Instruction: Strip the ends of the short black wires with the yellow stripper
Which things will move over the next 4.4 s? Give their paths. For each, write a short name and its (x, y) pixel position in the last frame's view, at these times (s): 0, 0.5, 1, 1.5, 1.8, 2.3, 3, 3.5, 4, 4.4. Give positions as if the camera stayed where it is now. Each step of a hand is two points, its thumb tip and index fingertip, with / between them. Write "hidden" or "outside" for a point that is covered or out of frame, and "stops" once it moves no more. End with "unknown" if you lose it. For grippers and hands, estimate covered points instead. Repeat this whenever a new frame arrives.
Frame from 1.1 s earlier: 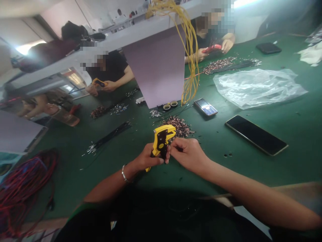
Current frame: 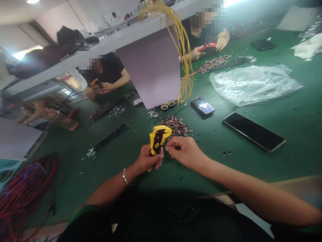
yellow and black wire stripper: (157, 141) (151, 135) (152, 138) (148, 136) (153, 140) (154, 140) (154, 141) (151, 137) (144, 132) (145, 132)
short black wire: (167, 145) (172, 134) (171, 129) (174, 133) (172, 136) (172, 136) (173, 134) (174, 133) (170, 142) (168, 152)
left hand: (167, 156)/(162, 156) (155, 156)/(160, 149) (149, 161)/(159, 154) (146, 159)/(157, 152) (149, 163)/(161, 156) (152, 162)/(160, 157) (159, 162)/(160, 158) (154, 159)/(158, 153) (153, 150)/(156, 142) (156, 149)/(155, 143)
right hand: (170, 149)/(170, 154) (176, 134)/(172, 139) (177, 131)/(171, 133) (177, 134)/(176, 138) (176, 137)/(174, 140) (175, 138)/(173, 140) (175, 136)/(175, 138) (175, 134)/(175, 136) (173, 142)/(172, 146) (170, 151)/(170, 157)

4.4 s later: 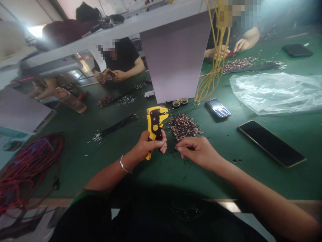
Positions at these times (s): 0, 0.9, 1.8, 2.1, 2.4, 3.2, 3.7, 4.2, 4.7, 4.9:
yellow and black wire stripper: (155, 124) (160, 131) (168, 138) (168, 138) (168, 138) (165, 130) (161, 126) (164, 128) (166, 133) (166, 134)
short black wire: (176, 149) (182, 139) (179, 141) (179, 142) (178, 142) (181, 133) (183, 127) (189, 130) (189, 133) (188, 135)
left hand: (165, 143)/(165, 138) (165, 153)/(170, 140) (173, 157)/(175, 149) (174, 155)/(173, 149) (174, 155)/(172, 151) (167, 151)/(172, 144) (156, 150)/(172, 136) (159, 153)/(176, 134) (156, 157)/(176, 143) (157, 159)/(176, 147)
right hand: (179, 148)/(177, 153) (183, 138)/(186, 146) (179, 142)/(182, 152) (178, 142)/(183, 153) (178, 143)/(182, 152) (180, 136)/(176, 138) (188, 128)/(183, 129) (194, 133)/(190, 132) (194, 134)/(189, 136) (193, 136)/(189, 140)

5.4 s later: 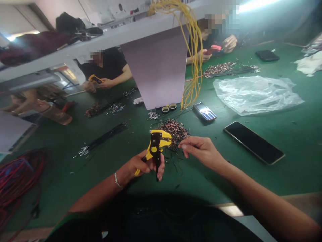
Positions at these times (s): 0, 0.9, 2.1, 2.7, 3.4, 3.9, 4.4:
left hand: (148, 174)/(163, 163) (149, 175)/(163, 163) (152, 173)/(161, 166) (156, 172)/(159, 167) (158, 169)/(159, 164) (154, 171)/(162, 158) (149, 173)/(162, 161)

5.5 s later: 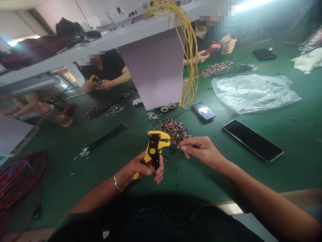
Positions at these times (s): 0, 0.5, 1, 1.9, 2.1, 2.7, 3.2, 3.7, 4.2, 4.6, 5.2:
yellow and black wire stripper: (154, 147) (153, 148) (154, 148) (155, 150) (155, 148) (146, 137) (148, 138) (150, 141) (150, 140) (153, 142) (156, 145)
short black wire: (178, 147) (178, 146) (178, 147) (178, 148) (178, 147) (173, 154) (170, 159) (173, 154) (174, 153) (177, 149) (179, 144)
left hand: (151, 175)/(161, 166) (152, 174)/(161, 168) (154, 174)/(160, 169) (160, 172)/(158, 169) (159, 172)/(158, 168) (155, 158)/(155, 151) (158, 159)/(157, 152) (156, 161)/(157, 151) (155, 163)/(159, 152) (153, 177)/(164, 150) (155, 180)/(165, 155)
right hand: (181, 148)/(178, 150) (181, 148)/(178, 150) (182, 148)/(179, 151) (182, 149)/(178, 151) (182, 148)/(178, 151) (177, 155)/(175, 159) (174, 162)/(172, 166) (176, 155)/(175, 158) (176, 153)/(175, 157) (177, 149)/(178, 152) (180, 145)/(180, 148)

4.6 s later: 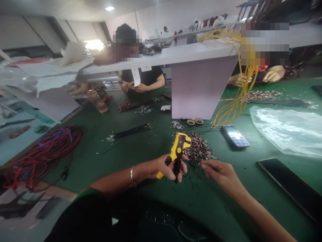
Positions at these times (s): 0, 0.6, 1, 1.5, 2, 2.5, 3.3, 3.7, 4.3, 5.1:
yellow and black wire stripper: (179, 148) (181, 152) (179, 152) (184, 161) (186, 162) (187, 163) (182, 156) (176, 147) (176, 148) (178, 150)
short black wire: (199, 163) (203, 160) (203, 160) (204, 160) (204, 161) (207, 159) (204, 159) (205, 160) (199, 164) (190, 163)
left hand: (173, 181)/(187, 159) (173, 186)/(187, 165) (171, 181)/(186, 166) (175, 188)/(194, 173) (179, 189)/(197, 171) (180, 187)/(198, 173) (172, 194)/(195, 164) (168, 178)/(189, 153) (170, 178)/(187, 160) (174, 178)/(185, 162)
right hand: (201, 164)/(199, 167) (204, 161)/(202, 164) (205, 161)/(203, 163) (204, 161)/(203, 163) (206, 163)/(204, 164) (208, 161)/(207, 162) (206, 162)/(205, 162) (210, 163)/(205, 164) (204, 166)/(198, 170) (189, 161)/(190, 171)

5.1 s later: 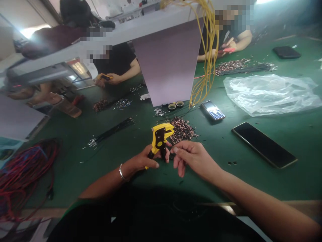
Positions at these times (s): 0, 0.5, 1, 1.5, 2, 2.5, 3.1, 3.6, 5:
yellow and black wire stripper: (160, 140) (160, 140) (160, 140) (160, 141) (157, 138) (158, 137) (159, 140) (160, 141) (154, 134)
short black wire: (171, 150) (170, 149) (170, 150) (171, 149) (169, 148) (179, 138) stops
left hand: (160, 168)/(169, 150) (162, 166)/(168, 148) (163, 163)/(168, 150) (165, 160)/(166, 153) (164, 156)/(161, 152) (156, 162)/(165, 152) (151, 167)/(166, 160) (152, 167)/(164, 162) (154, 160)/(162, 153)
right hand: (170, 148)/(173, 157) (170, 151)/(172, 157) (170, 152)/(171, 156) (170, 152)/(172, 157) (172, 152)/(174, 155) (182, 139)/(182, 148) (182, 141)/(178, 145) (182, 142)/(179, 147) (182, 141)/(178, 143)

